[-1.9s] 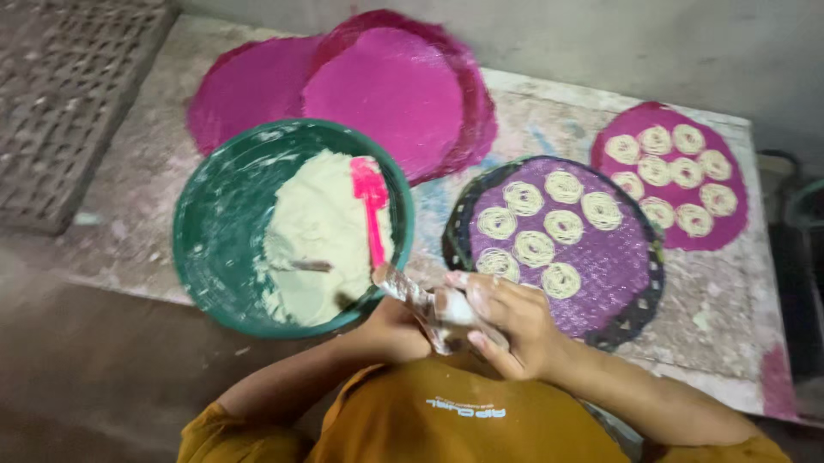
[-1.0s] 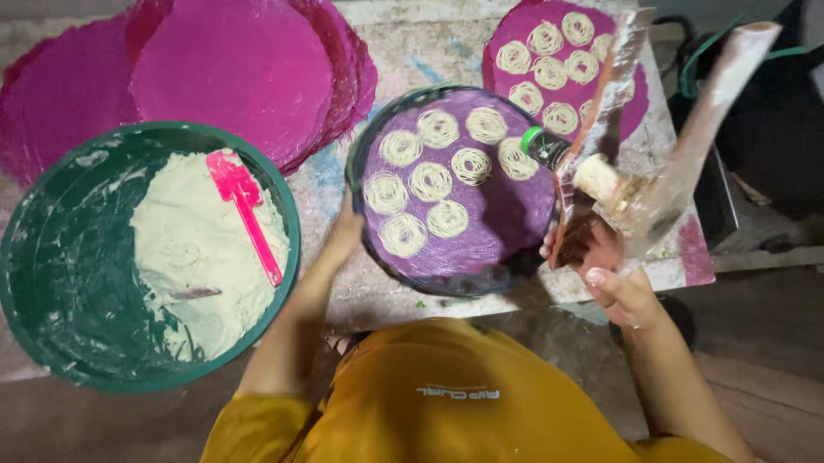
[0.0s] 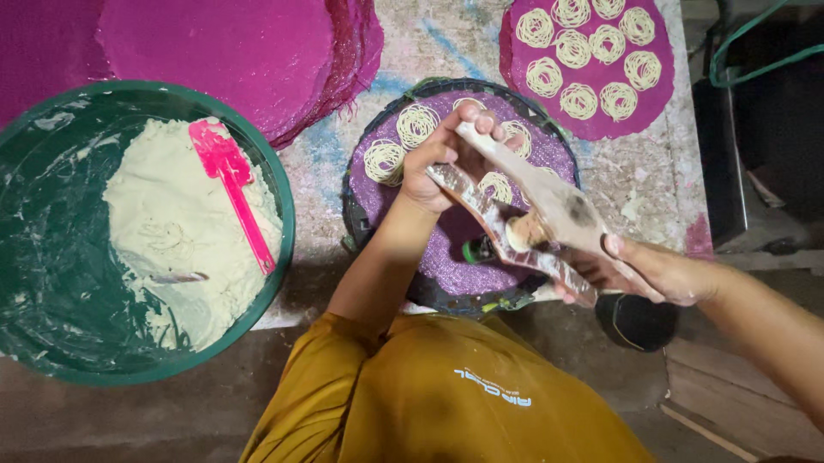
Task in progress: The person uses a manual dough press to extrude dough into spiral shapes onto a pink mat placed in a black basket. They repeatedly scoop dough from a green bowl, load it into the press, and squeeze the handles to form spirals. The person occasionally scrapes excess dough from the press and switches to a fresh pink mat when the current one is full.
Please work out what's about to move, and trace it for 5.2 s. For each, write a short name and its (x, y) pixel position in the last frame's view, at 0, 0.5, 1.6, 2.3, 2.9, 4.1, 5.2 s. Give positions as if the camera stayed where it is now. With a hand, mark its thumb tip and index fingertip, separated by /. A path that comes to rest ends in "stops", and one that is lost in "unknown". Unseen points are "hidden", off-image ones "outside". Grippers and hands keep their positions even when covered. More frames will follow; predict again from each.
wooden dough press: (538, 225) (523, 225) (517, 162) (500, 201) (459, 156) (501, 137) (637, 255)
black round basket: (461, 198) (461, 198) (461, 198) (461, 198) (461, 198) (463, 178) (479, 176)
round pink mat: (216, 49) (216, 49) (216, 49) (216, 49) (216, 49) (216, 49) outside
left hand: (449, 156)/(469, 119) (430, 139)/(444, 136) (452, 176)/(451, 163) (373, 116)/(418, 112) (341, 97)/(364, 104) (367, 228)/(371, 194) (314, 100)/(273, 46)
right hand: (610, 238)/(550, 254) (580, 247)/(551, 277) (567, 196)/(541, 208) (558, 198)/(525, 236) (510, 164)/(521, 211) (550, 164)/(523, 187) (641, 314)/(601, 260)

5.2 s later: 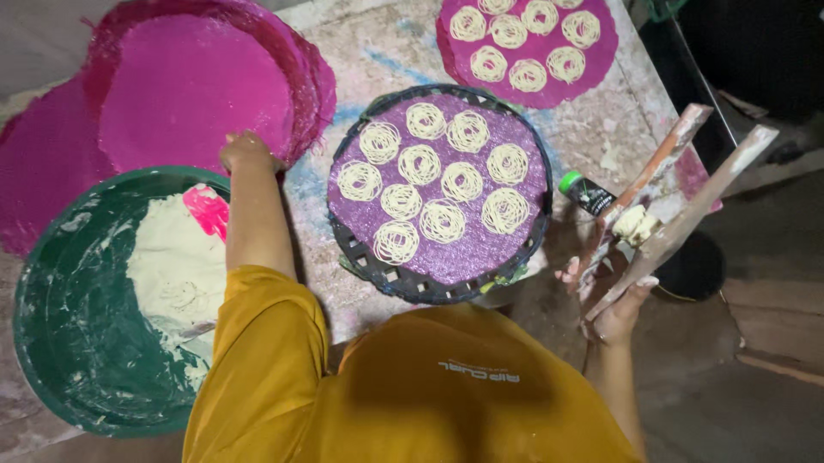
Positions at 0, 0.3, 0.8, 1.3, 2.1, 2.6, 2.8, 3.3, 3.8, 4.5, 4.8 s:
wooden dough press: (637, 225) (635, 229) (632, 212) (645, 208) (466, 185) (444, 172) (449, 184) (443, 168) (439, 162) (393, 152) (403, 156)
round pink mat: (196, 93) (195, 91) (368, 86) (434, 168) stops
left hand: (289, 160)/(241, 123) (272, 135)/(239, 129) (409, 154)/(411, 141) (491, 246)/(493, 226) (335, 137)/(362, 141) (319, 134)/(349, 143) (326, 148)/(352, 157) (386, 162)/(416, 172) (332, 163)/(357, 148) (267, 137)/(299, 146) (277, 143)/(307, 151)
right hand: (657, 285)/(604, 238) (656, 287)/(602, 240) (654, 270)/(601, 225) (673, 266)/(615, 217) (524, 184)/(536, 221) (495, 176)/(506, 195) (496, 184)/(521, 213) (488, 171)/(497, 188) (487, 164)/(495, 192) (433, 147)/(454, 161) (440, 147)/(464, 163)

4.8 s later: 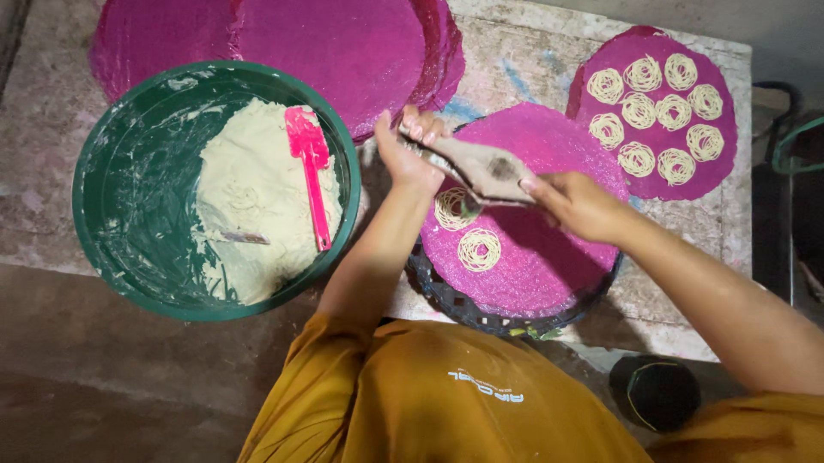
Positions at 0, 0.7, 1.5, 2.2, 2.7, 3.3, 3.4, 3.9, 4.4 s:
wooden dough press: (487, 174) (491, 128) (340, 370) (175, 180) (204, 180) (205, 176) (202, 173) (267, 183) (252, 175)
small wooden dough scraper: (242, 237) (242, 237) (242, 237) (242, 237) hidden hidden hidden (290, 163) (210, 201)
left hand: (383, 104)/(405, 125) (436, 161)/(416, 135) (344, 342)/(347, 330) (215, 217)/(210, 201) (235, 192)/(213, 181) (239, 185)/(218, 174) (231, 183)/(207, 170) (292, 201)/(278, 163) (269, 199)/(254, 165)
right hand: (525, 183)/(535, 208) (525, 154)/(527, 172) (418, 359)/(430, 317) (312, 184)/(304, 160) (295, 161)/(297, 155) (327, 199)/(333, 198) (347, 216)/(343, 208) (355, 148)/(351, 142) (378, 175)/(334, 161)

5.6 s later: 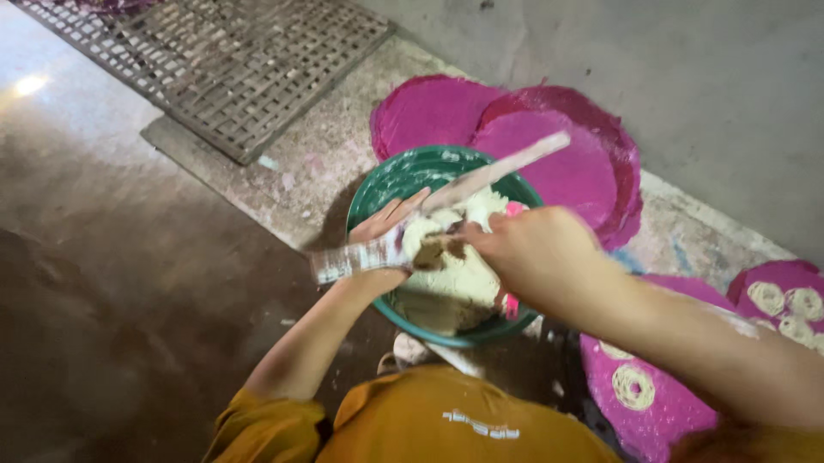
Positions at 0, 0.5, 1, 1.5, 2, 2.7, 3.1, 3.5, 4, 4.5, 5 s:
wooden dough press: (415, 229) (386, 208) (393, 194) (531, 258) (589, 439) (717, 405) (721, 407) (686, 409) (684, 418) (659, 391) (661, 367)
black round basket: (669, 379) (669, 379) (669, 379) (669, 379) (669, 379) (609, 377) (632, 396) (677, 407) stops
small wooden dough scraper: (448, 237) (424, 209) (428, 222) (433, 257) (439, 294) stops
left hand: (436, 259)/(436, 212) (399, 220)/(376, 192) (402, 209)/(390, 180) (484, 307)/(499, 297) (553, 425)/(558, 396) (572, 264)/(569, 260) (522, 323)/(527, 303) (546, 356)/(534, 309) (619, 314)/(649, 305) (594, 281)/(607, 280) (602, 264)/(620, 268)
right hand: (494, 252)/(468, 232) (455, 244)/(438, 209) (450, 247)/(442, 219) (589, 258)/(574, 201) outside outside/(686, 423) outside/(687, 424) outside/(655, 432) outside (703, 445)/outside (698, 422)/(670, 458)

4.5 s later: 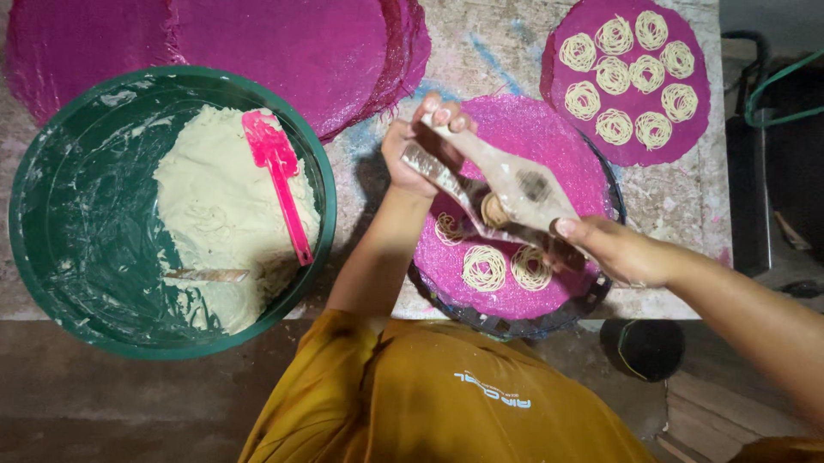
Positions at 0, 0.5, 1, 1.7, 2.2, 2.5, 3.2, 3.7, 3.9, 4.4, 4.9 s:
wooden dough press: (515, 199) (507, 176) (496, 162) (507, 153) (490, 127) (493, 131) (494, 97) (576, 132) (609, 158) (640, 177) (558, 140)
dough spiral: hidden hidden hidden hidden (444, 174) (444, 174) (444, 174) (449, 164) (448, 158) (438, 145) hidden
left hand: (409, 124)/(421, 114) (404, 99)/(421, 94) (424, 169)/(427, 156) (388, 74)/(423, 50) (389, 57)/(405, 54) (387, 58)/(406, 54) (427, 115)/(425, 90) (448, 188)/(435, 155) (440, 174)/(430, 164) (425, 144)/(426, 143) (248, 166)/(230, 142)
right hand: (565, 224)/(549, 264) (556, 206)/(550, 244) (542, 195)/(521, 210) (557, 157)/(527, 202) (535, 143)/(538, 186) (533, 144)/(537, 187) (526, 124)/(514, 156) (624, 184)/(560, 171) (652, 217)/(580, 184) (673, 241)/(586, 203) (618, 192)/(539, 174)

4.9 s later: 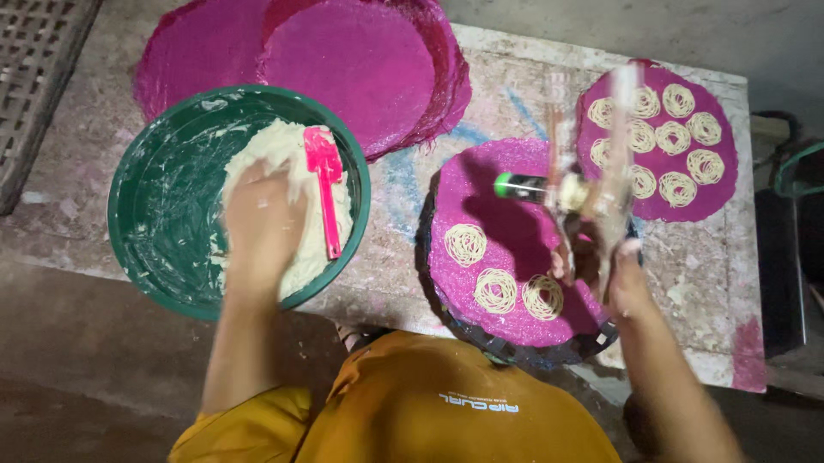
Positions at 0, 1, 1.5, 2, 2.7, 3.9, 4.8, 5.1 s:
wooden dough press: (586, 193) (505, 160) (506, 153) (531, 137) (545, 226) (580, 203) (360, 380) (245, 319)
left hand: (308, 181)/(297, 160) (413, 85)/(432, 101) (420, 84)/(450, 84) (465, 150)/(456, 122) (471, 139)/(488, 168) (518, 182)/(523, 210) (361, 348)/(358, 335) (146, 327)/(177, 313)
right hand: (640, 246)/(566, 224) (540, 181)/(547, 213) (544, 171)/(550, 204) (555, 162)/(550, 188) (586, 251)/(583, 280) (608, 237)/(601, 248) (421, 378)/(439, 342) (372, 224)/(384, 191)

